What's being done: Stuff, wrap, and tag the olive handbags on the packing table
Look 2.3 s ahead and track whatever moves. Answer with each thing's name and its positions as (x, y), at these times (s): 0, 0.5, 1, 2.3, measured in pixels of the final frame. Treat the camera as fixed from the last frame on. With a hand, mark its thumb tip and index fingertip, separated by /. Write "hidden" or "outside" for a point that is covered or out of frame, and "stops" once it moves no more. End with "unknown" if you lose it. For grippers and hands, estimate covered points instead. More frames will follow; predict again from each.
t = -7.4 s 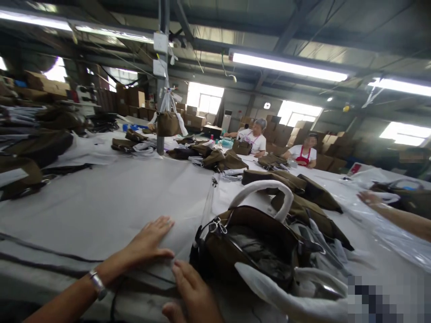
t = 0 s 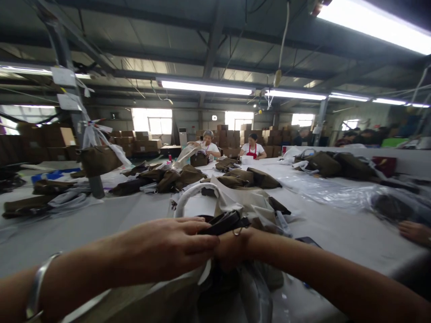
olive handbag with white-wrapped handles: (226, 269) (220, 280) (218, 272) (220, 277)
large grey stuffing paper sheet: (202, 274) (209, 261) (221, 251) (186, 239)
coiled dark strap with metal clasps: (224, 223) (207, 219) (210, 240) hidden
left hand: (197, 257)/(227, 260) (209, 219)/(207, 207) (205, 242)/(214, 225) unknown
right hand: (219, 267)/(210, 262) (220, 264)/(206, 261) (217, 277)/(199, 256) (209, 223)/(205, 226)

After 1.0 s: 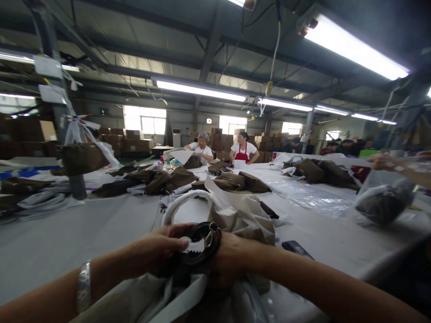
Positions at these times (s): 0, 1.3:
large grey stuffing paper sheet: (209, 256) (174, 243)
right hand: (204, 283)/(186, 262) (199, 227)/(194, 230)

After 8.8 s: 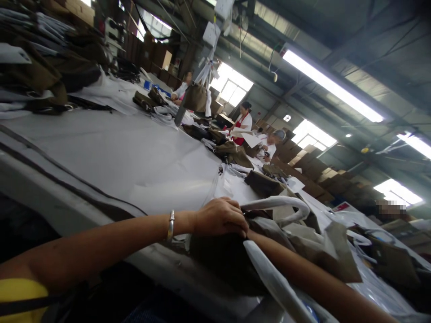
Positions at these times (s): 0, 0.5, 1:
olive handbag with white-wrapped handles: (236, 256) (234, 262) (255, 261)
left hand: (247, 237)/(247, 234) (247, 249)/(245, 245) (247, 232)/(242, 233)

